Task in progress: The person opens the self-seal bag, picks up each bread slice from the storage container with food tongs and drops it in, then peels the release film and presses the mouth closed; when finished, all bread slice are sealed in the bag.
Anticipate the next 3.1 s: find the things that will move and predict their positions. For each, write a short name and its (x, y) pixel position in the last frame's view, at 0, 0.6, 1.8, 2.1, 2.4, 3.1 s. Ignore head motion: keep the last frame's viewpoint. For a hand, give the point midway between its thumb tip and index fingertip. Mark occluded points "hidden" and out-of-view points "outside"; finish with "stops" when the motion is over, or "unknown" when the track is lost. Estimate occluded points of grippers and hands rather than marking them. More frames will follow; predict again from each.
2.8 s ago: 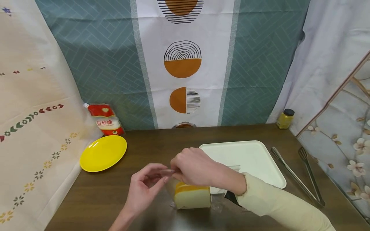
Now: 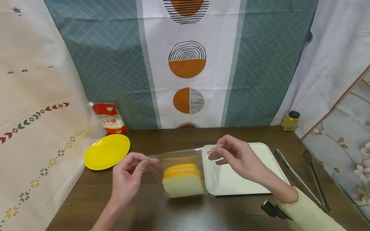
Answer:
clear self-seal bag with bread slices: (183, 174) (174, 170) (171, 167) stops
left hand: (147, 161) (140, 154) (143, 142) (147, 136) (149, 136) (152, 141)
right hand: (214, 154) (203, 148) (192, 141) stops

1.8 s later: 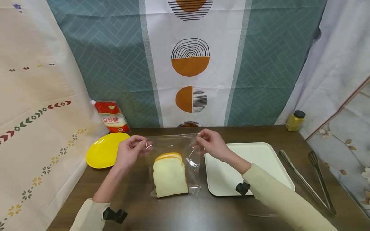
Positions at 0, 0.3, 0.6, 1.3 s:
left hand: (145, 141) (149, 135) (151, 135) (154, 140)

